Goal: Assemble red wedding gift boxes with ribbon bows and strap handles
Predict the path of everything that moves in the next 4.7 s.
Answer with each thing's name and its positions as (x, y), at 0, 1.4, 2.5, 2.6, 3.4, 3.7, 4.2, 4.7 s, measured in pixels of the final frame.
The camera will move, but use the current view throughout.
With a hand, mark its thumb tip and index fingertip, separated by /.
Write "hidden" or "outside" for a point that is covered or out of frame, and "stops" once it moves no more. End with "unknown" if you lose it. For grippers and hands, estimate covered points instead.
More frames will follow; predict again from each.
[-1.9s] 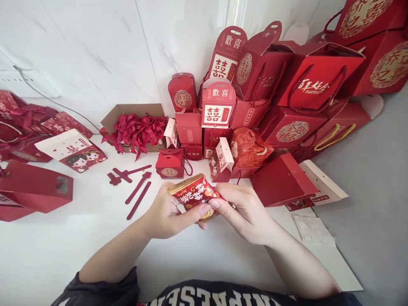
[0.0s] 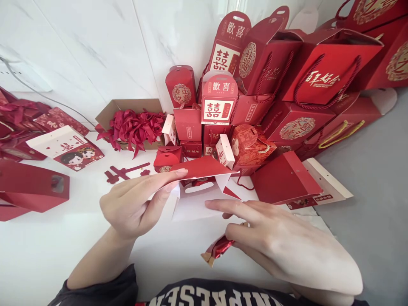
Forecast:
red gift box with window: (200, 185) (204, 193) (209, 207) (207, 208) (200, 189) (203, 185) stops
dark red strap handle: hidden hidden hidden hidden (135, 169) (148, 175) (184, 194) (191, 198)
dark red bow piece: (145, 173) hidden hidden hidden (139, 154) (156, 164) (202, 193) (203, 190)
left hand: (169, 182)/(182, 171) (195, 173)/(195, 179) (165, 168)/(172, 160) (154, 166)/(157, 162) (142, 161)/(139, 157) (176, 176)/(180, 168) (194, 198)/(199, 188) (191, 195)/(201, 191)
right hand: (241, 235)/(228, 241) (219, 184)/(217, 178) (219, 194)/(211, 197) (219, 196)/(213, 199) (216, 181)/(212, 180) (204, 206)/(199, 206) (207, 197)/(201, 193) (209, 202)/(206, 200)

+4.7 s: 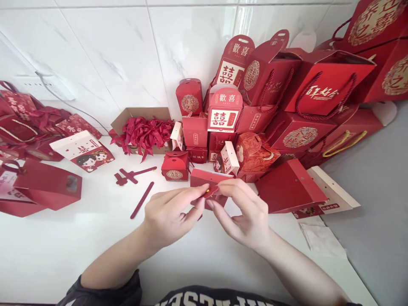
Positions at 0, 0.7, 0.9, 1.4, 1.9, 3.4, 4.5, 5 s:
red gift box with window: (210, 184) (210, 184) (210, 184) (210, 184) (210, 184) (209, 195) (209, 199) (209, 199)
dark red strap handle: (199, 199) (205, 218) (209, 221) (200, 211) (193, 202) (208, 191) (234, 243) (228, 234)
dark red bow piece: (210, 192) (212, 225) (215, 225) (212, 222) (218, 200) hidden hidden hidden
left hand: (200, 196)/(210, 191) (211, 228)/(209, 212) (210, 226)/(206, 221) (205, 220)/(209, 223) (198, 203)/(201, 198) (205, 189)/(212, 177) (205, 194)/(218, 186) (206, 190)/(212, 190)
right hand: (216, 202)/(214, 200) (221, 221)/(213, 228) (222, 219)/(213, 224) (228, 227)/(221, 208) (222, 205)/(218, 205) (227, 198)/(222, 200) (230, 208)/(225, 214) (230, 201)/(226, 206)

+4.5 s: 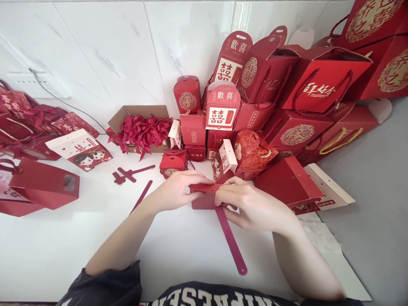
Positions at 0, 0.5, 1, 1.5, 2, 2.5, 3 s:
red gift box with window: (207, 196) (206, 196) (201, 202) (202, 201) (204, 203) (210, 206) (209, 208)
dark red strap handle: (231, 240) (225, 231) (219, 218) (208, 216) (194, 192) (204, 180) (205, 191)
left hand: (203, 191)/(216, 183) (204, 187)/(209, 188) (201, 186)/(206, 188) (201, 191)/(208, 191) (205, 191)/(201, 193) (209, 203)/(206, 202) (207, 203)/(196, 199)
right hand: (227, 205)/(222, 211) (227, 199)/(223, 203) (218, 189)/(212, 192) (216, 188)/(215, 189) (217, 192)/(199, 190) (216, 185)/(204, 169) (215, 189)/(211, 193)

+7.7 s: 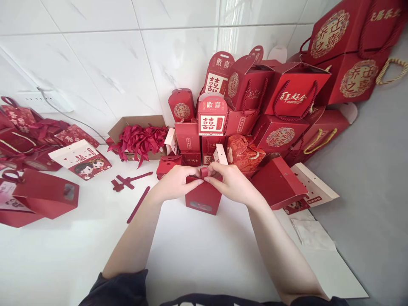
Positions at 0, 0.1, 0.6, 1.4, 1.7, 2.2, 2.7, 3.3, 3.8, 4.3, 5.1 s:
right hand: (208, 179)/(210, 181) (210, 179)/(211, 180) (211, 182)/(207, 178) (213, 181)/(206, 177) (213, 181)/(206, 178) (212, 182)/(207, 179) (211, 181)/(207, 173) (212, 173)/(210, 170) (225, 166)/(224, 163) (244, 161)/(245, 158) (273, 195)/(274, 195)

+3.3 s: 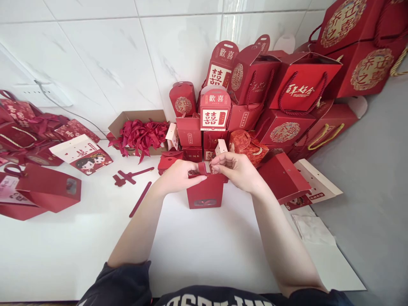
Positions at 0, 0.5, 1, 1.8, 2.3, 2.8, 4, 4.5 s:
red gift box with window: (205, 192) (206, 191) (206, 191) (206, 193) (205, 196) (205, 198) (207, 198) (209, 200)
dark red strap handle: (203, 168) (204, 170) (203, 169) (204, 172) (202, 175) (203, 176) (207, 176) (209, 178)
left hand: (206, 178)/(207, 178) (207, 178)/(204, 180) (205, 177)/(204, 179) (210, 179)/(201, 182) (205, 186)/(201, 183) (205, 181)/(192, 189) (206, 187)/(202, 189) (206, 185)/(203, 190)
right hand: (213, 168)/(212, 164) (227, 160)/(226, 158) (248, 155)/(249, 153) (277, 190)/(278, 189) unknown

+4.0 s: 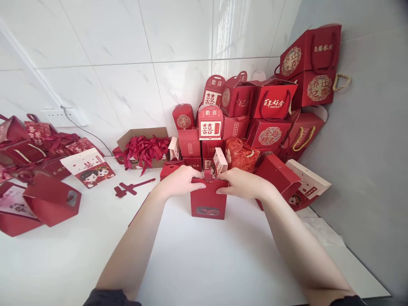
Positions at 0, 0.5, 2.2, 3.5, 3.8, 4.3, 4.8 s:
red gift box with window: (209, 200) (211, 201) (201, 196) (77, 196) stops
dark red strap handle: (207, 175) (210, 177) (196, 168) (57, 177) stops
dark red strap handle: (141, 211) (141, 211) (141, 211) (141, 211) (142, 214) (150, 185) (144, 176)
left hand: (207, 185)/(203, 189) (207, 183)/(204, 190) (197, 190)/(185, 189) unknown
right hand: (217, 189)/(220, 189) (217, 181)/(215, 184) (230, 187)/(231, 192) (243, 175)/(242, 179) (245, 173)/(245, 178) stops

